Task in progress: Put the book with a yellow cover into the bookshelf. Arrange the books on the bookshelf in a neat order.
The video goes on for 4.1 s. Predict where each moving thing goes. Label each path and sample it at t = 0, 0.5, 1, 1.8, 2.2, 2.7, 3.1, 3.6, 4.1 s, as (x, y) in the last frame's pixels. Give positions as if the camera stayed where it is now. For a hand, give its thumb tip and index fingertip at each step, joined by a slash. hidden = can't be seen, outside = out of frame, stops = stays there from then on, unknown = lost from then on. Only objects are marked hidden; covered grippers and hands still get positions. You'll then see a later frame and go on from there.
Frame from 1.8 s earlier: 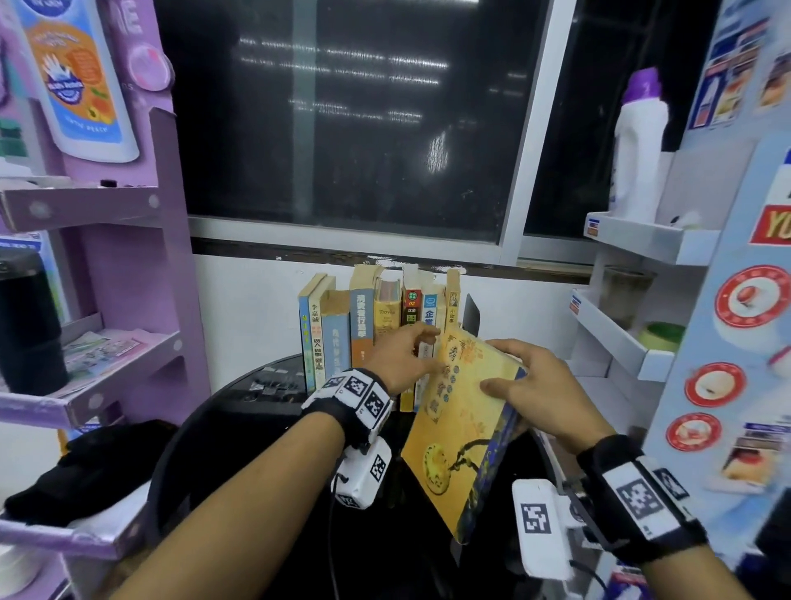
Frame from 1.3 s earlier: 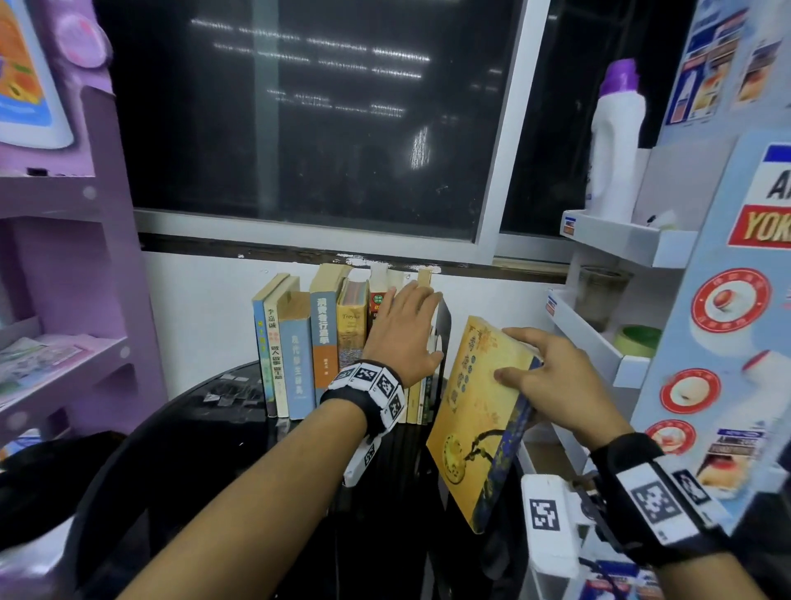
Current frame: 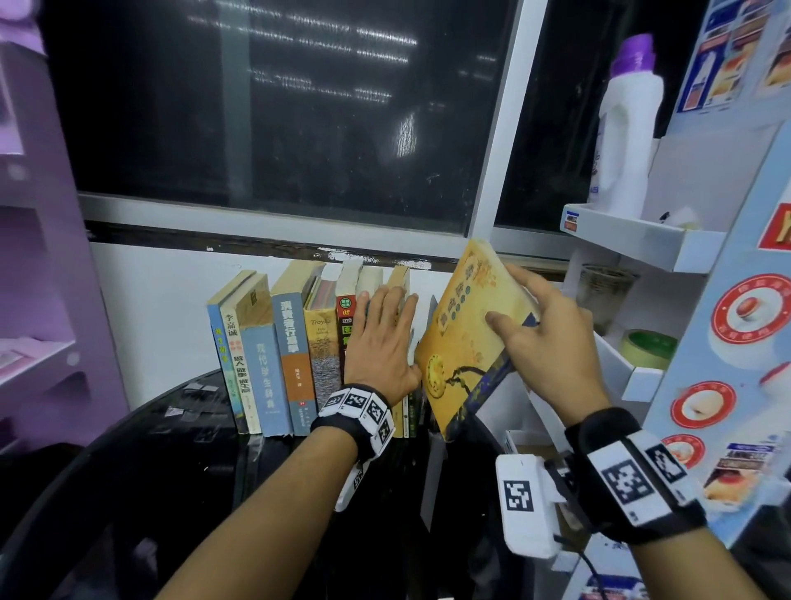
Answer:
yellow book with dark blue spine: (473, 334) (456, 301) (442, 310) (432, 353) stops
left hand: (422, 361)/(405, 301) (417, 367)/(407, 299) (415, 370)/(409, 305) (416, 369)/(414, 299) (417, 359)/(407, 285) (421, 362)/(413, 286) (419, 364)/(413, 288) (422, 363)/(418, 287) (373, 351)/(366, 283)
right hand: (493, 308)/(506, 261) (473, 283)/(496, 243) (452, 297)/(469, 259) (435, 327)/(442, 295) (431, 325)/(435, 296) (423, 321)/(422, 296) (421, 323)/(421, 295) (419, 349)/(430, 297) (422, 357)/(431, 324)

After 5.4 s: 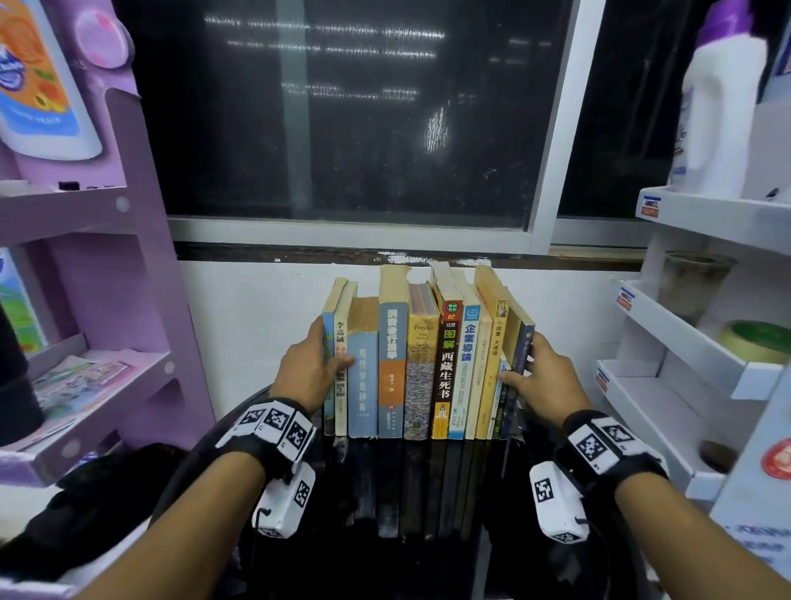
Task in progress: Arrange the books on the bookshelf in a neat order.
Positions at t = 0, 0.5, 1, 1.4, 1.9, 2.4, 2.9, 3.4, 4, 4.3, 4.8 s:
left hand: (349, 353)/(332, 327) (347, 352)/(328, 327) (348, 350)/(327, 326) (348, 350)/(328, 325) (348, 354)/(326, 330) (331, 358)/(313, 316) (304, 325)/(297, 282) (337, 310)/(338, 274) (351, 317)/(357, 297) (352, 324)/(356, 304) (353, 331)/(355, 303)
right hand: (499, 374)/(514, 341) (496, 377)/(505, 344) (505, 379)/(504, 340) (505, 380)/(507, 338) (504, 387)/(505, 339) (517, 379)/(524, 348) (394, 414)/(381, 382) (346, 432)/(325, 383) (343, 435)/(319, 396) (342, 435)/(318, 392) (344, 431)/(317, 388)

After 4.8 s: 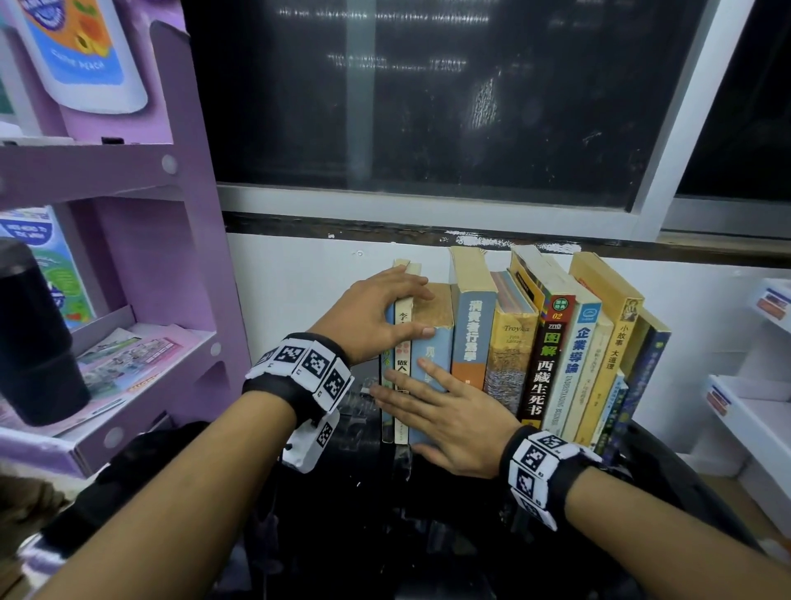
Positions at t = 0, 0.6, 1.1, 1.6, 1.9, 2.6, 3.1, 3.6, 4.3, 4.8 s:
row of upright books: (501, 359) (502, 359) (501, 356) (499, 356) (497, 356) (495, 355) (494, 355) (492, 357) (490, 355) (484, 355)
left hand: (432, 329)/(432, 293) (435, 329)/(435, 288) (511, 312)/(510, 254) (515, 332)/(512, 270) (505, 338)/(514, 272) (499, 333)/(508, 273) (507, 333)/(510, 273) (588, 326)/(593, 262) (603, 329)/(602, 270) (587, 329)/(596, 272)
right hand: (412, 446)/(382, 392) (416, 449)/(386, 394) (482, 454)/(450, 394) (482, 459)/(451, 396) (477, 454)/(450, 392) (475, 448)/(446, 388) (478, 454)/(448, 393) (537, 467)/(503, 402) (522, 451)/(494, 392) (519, 445)/(496, 390)

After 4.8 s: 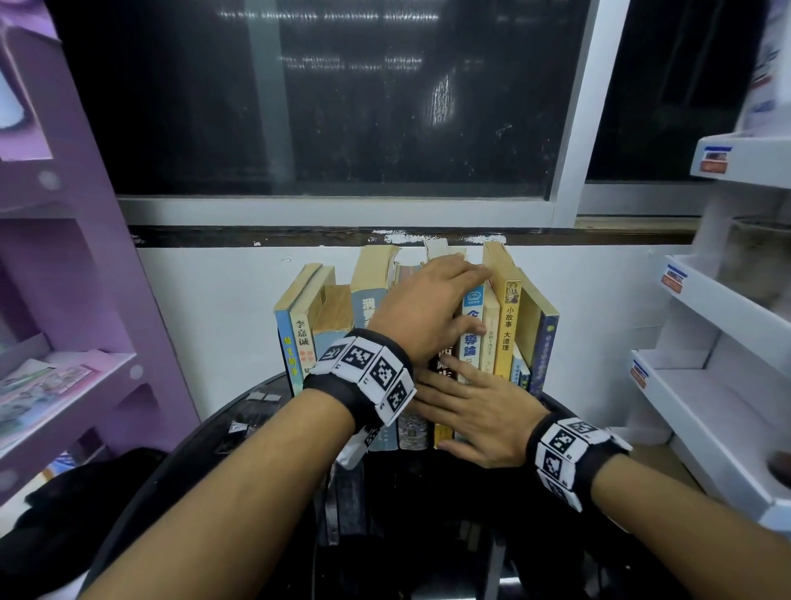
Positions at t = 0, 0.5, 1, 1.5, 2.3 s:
left hand: (485, 319)/(492, 263) (494, 322)/(494, 266) (562, 313)/(558, 252) (539, 332)/(557, 264) (540, 335)/(560, 282)
right hand: (437, 439)/(407, 387) (443, 449)/(409, 395) (481, 451)/(447, 393) (476, 442)/(444, 390) (480, 443)/(447, 389)

